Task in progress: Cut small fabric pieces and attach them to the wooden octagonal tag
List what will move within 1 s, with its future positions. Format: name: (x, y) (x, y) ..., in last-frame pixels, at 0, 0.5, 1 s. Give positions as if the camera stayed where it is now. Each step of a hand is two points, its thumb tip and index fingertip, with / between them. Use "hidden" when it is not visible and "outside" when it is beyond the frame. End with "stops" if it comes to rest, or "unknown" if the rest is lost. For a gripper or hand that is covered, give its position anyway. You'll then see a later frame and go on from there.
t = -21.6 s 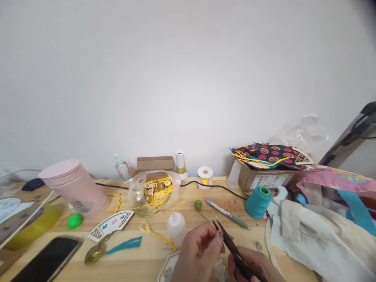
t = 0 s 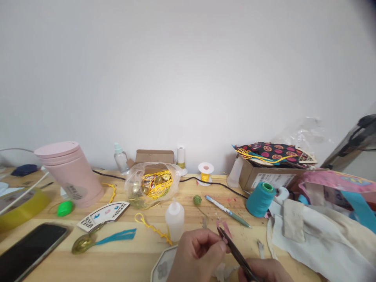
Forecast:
small pink fabric piece: (224, 240) (223, 244) (229, 251)
left hand: (227, 241)/(230, 256) (224, 245)/(223, 258) (231, 252)/(230, 264)

